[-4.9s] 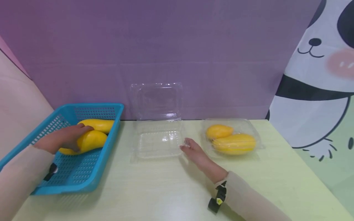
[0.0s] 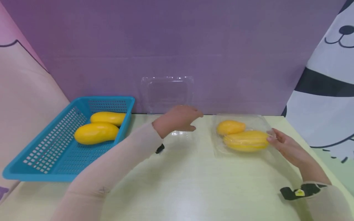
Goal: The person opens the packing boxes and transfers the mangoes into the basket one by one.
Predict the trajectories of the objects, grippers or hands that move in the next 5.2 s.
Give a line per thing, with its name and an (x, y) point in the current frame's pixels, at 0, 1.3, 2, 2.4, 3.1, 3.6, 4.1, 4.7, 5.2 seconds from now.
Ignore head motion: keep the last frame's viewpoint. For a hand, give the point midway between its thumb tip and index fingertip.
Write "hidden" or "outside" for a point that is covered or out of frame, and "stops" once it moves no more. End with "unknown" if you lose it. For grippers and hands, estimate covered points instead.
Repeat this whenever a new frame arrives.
left hand: (200, 124) (224, 138) (230, 140) (231, 137) (232, 136) (231, 144) (235, 141) (238, 143) (239, 143)

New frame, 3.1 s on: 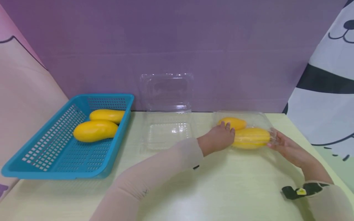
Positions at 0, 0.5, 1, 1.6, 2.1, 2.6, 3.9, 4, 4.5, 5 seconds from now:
left hand: (232, 134) (231, 142) (235, 139) (239, 141) (239, 141) (236, 143) (237, 145) (237, 145) (236, 146) (236, 133)

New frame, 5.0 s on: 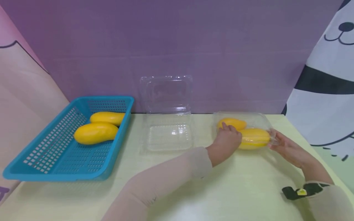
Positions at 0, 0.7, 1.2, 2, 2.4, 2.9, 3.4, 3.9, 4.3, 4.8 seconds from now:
left hand: (235, 133) (234, 137) (234, 140) (232, 141) (235, 141) (251, 139) (262, 138) (268, 136) (268, 138) (268, 140)

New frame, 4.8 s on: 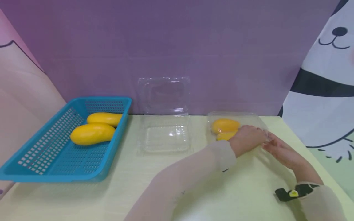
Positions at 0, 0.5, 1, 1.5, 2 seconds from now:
left hand: (265, 141) (252, 141) (235, 133) (229, 122) (224, 106)

